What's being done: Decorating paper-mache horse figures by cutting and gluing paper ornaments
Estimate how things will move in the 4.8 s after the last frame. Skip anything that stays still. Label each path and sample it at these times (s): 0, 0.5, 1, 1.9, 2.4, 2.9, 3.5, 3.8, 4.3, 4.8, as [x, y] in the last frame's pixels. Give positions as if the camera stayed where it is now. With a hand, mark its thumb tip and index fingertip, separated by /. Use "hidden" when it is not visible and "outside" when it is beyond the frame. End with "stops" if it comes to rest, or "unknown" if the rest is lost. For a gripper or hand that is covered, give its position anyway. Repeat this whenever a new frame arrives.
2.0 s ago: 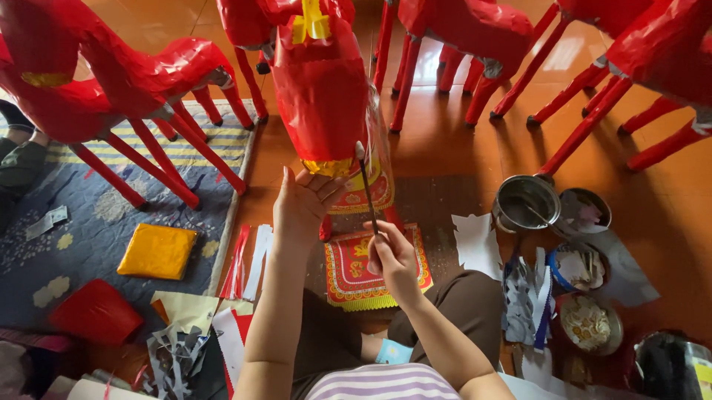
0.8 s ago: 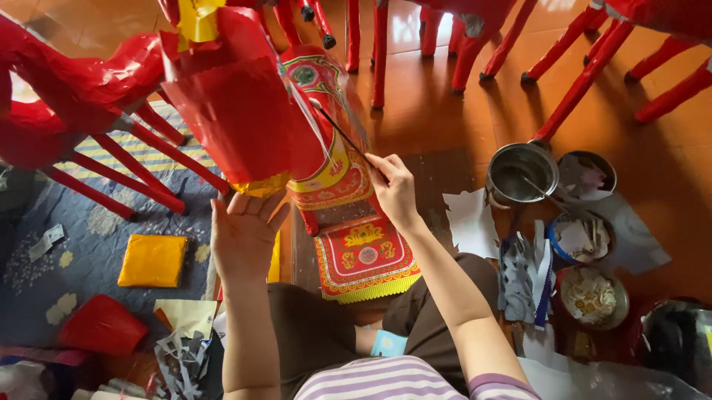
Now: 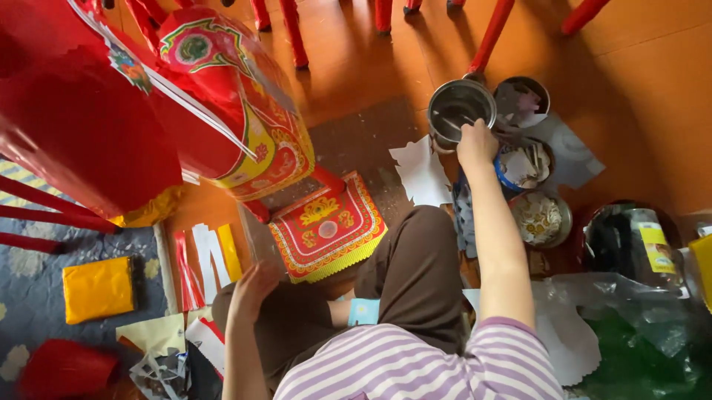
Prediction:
long thin glue brush: [455, 126] [420, 96] outside outside outside [230, 137] [199, 119] [182, 136] [206, 109] [154, 61]
left hand: [259, 264]/[265, 259] [252, 273]/[258, 261] [270, 233]/[263, 223] [265, 231]/[257, 219] [262, 236]/[253, 223] [233, 246]/[234, 228] [186, 268]/[188, 232] [167, 262]/[169, 215] [166, 261]/[169, 222] [173, 262]/[178, 226]
right hand: [467, 140]/[464, 136] [423, 119]/[421, 111] outside outside outside [235, 166]/[193, 156] [203, 129]/[152, 145] [162, 145]/[130, 171] [207, 141]/[159, 143] [143, 72]/[70, 73]

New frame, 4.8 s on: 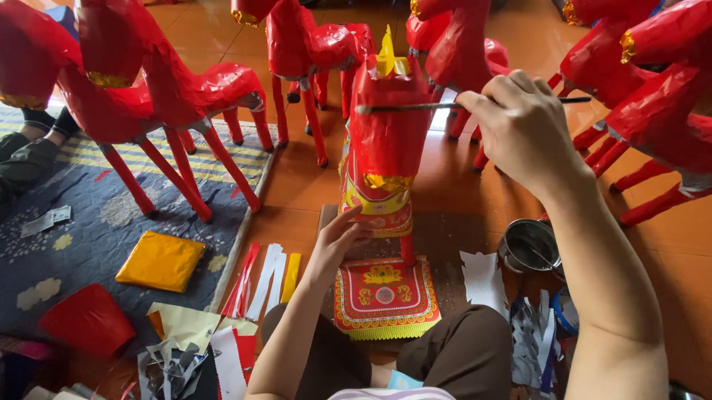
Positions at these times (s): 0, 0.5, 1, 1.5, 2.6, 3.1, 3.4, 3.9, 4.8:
long thin glue brush: [467, 106] [470, 155] [547, 259] [524, 264] stops
blue serrated paper strip: hidden hidden hidden [553, 365] [569, 291] [566, 296] [551, 290] [480, 314] [409, 273]
left hand: [358, 225]/[362, 206] [357, 231]/[360, 213] [336, 284]/[335, 283] [332, 304]/[330, 295] [324, 299]/[324, 296] [323, 302]/[323, 302] [386, 294]/[389, 290] [447, 298]/[451, 280] [411, 277]/[415, 253]
right hand: [483, 105]/[462, 93] [481, 160]/[470, 153] [533, 276]/[533, 263] [524, 318]/[524, 314] [575, 310]/[591, 296] [590, 303]/[616, 289] [555, 300]/[581, 272] [527, 310]/[534, 281] [407, 288]/[408, 246]

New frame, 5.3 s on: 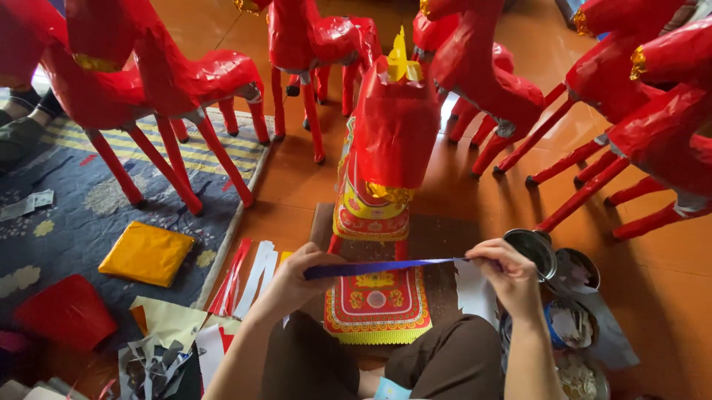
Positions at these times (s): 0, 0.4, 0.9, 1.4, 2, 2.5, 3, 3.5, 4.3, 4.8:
blue serrated paper strip: [384, 267] [401, 231] [409, 191] [405, 189] [404, 184] [395, 194] [377, 201] [369, 203] [405, 192] [409, 196]
left hand: [338, 279]/[346, 262] [261, 245]/[268, 236] [234, 185]/[237, 180] [229, 180]/[222, 156] [243, 171]/[233, 167] [287, 159]/[283, 164] [344, 145]/[341, 146] [366, 137]/[364, 138] [360, 130]/[358, 134] [359, 138]/[357, 140]
right hand: [475, 263]/[469, 259] [548, 226]/[551, 228] [579, 199]/[572, 199] [567, 204]/[590, 181] [565, 198]/[578, 193] [515, 184]/[517, 180] [421, 145]/[419, 141] [405, 147]/[408, 147] [405, 161]/[398, 161] [412, 166]/[406, 162]

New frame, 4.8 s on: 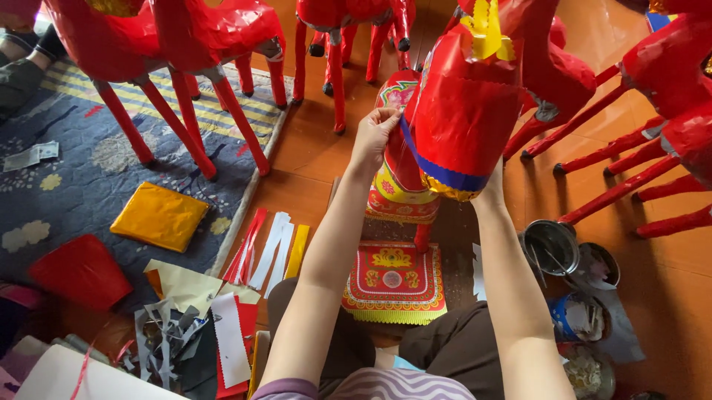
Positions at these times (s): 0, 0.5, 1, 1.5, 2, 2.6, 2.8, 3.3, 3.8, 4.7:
blue serrated paper strip: [456, 180] [443, 168] [437, 166] [436, 162] [440, 165] stops
white paper fringe tassel: hidden hidden hidden hidden hidden hidden hidden [279, 224] [304, 228] [508, 256]
white paper fringe tassel: hidden hidden hidden hidden hidden hidden hidden [279, 224] [304, 228] [385, 276]
left hand: [402, 111]/[399, 113] [379, 120]/[385, 102] [377, 128]/[388, 110] [380, 116]/[396, 103] [247, 212]/[250, 206] [281, 230]/[278, 222] [286, 225]/[278, 217] [286, 221]/[284, 221] [304, 223]/[304, 225] [390, 267]/[387, 251]
right hand: [458, 146]/[451, 142] [472, 131]/[466, 121] [456, 138]/[435, 125] [449, 148]/[437, 136] [466, 268]/[465, 265] [459, 299]/[461, 306] [459, 297]/[461, 304] [461, 297]/[462, 307] [450, 287]/[451, 288] [524, 242]/[528, 240]

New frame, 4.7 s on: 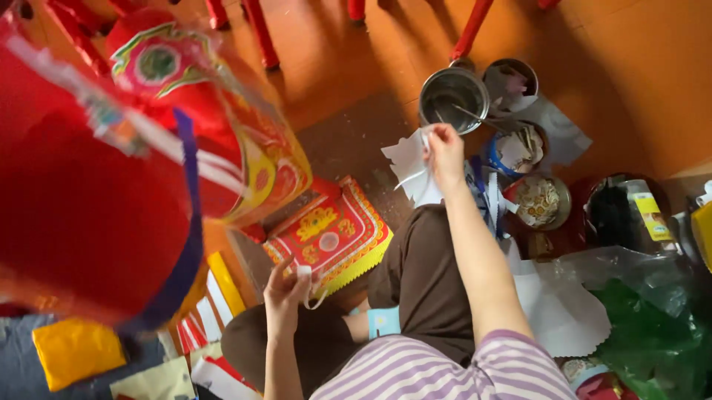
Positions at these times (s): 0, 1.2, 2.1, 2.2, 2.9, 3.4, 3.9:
white paper fringe tassel: [421, 161] [389, 165] [307, 288] [304, 289] [321, 284] [319, 242] [270, 244]
white paper fringe tassel: [307, 287] [312, 278] [305, 284] [305, 283] [303, 286] [215, 274] [200, 269]
left hand: [306, 275]/[294, 257] [317, 264]/[315, 261] [307, 294]/[306, 274] [307, 295]/[307, 275] [302, 302]/[299, 279] [184, 321]/[169, 297] [115, 342]/[69, 308]
right hand: [427, 134]/[430, 130] [387, 159]/[381, 149] [310, 302]/[296, 309] [308, 300]/[294, 308] [312, 297]/[297, 303] [306, 249]/[297, 249] [219, 241]/[207, 232]

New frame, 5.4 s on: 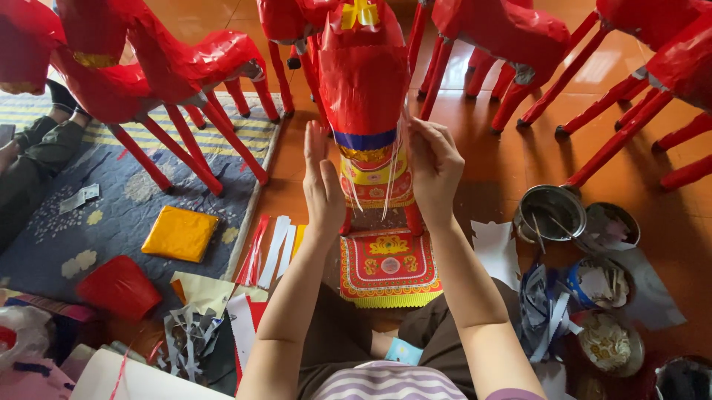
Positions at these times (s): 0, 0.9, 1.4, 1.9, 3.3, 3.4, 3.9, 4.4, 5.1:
small round paper ornament: hidden hidden hidden hidden [531, 302] [485, 292] [455, 260] [527, 201] [519, 209]
small round paper ornament: hidden hidden hidden hidden [531, 302] [485, 292] [411, 250] [398, 264] [395, 267]
left hand: [322, 163]/[307, 125] [337, 167]/[327, 130] [301, 181]/[296, 156] [390, 286]/[392, 277] [453, 297]/[458, 285] [467, 295]/[472, 276] [415, 256]/[414, 255] [399, 266]/[401, 265] [396, 267]/[395, 262]
right hand: [413, 133]/[411, 120] [409, 150]/[398, 129] [435, 168]/[431, 150] [542, 331]/[544, 323] [529, 301]/[527, 301] [484, 295]/[482, 293] [457, 260]/[458, 253] [528, 198]/[528, 199] [522, 210]/[520, 204]

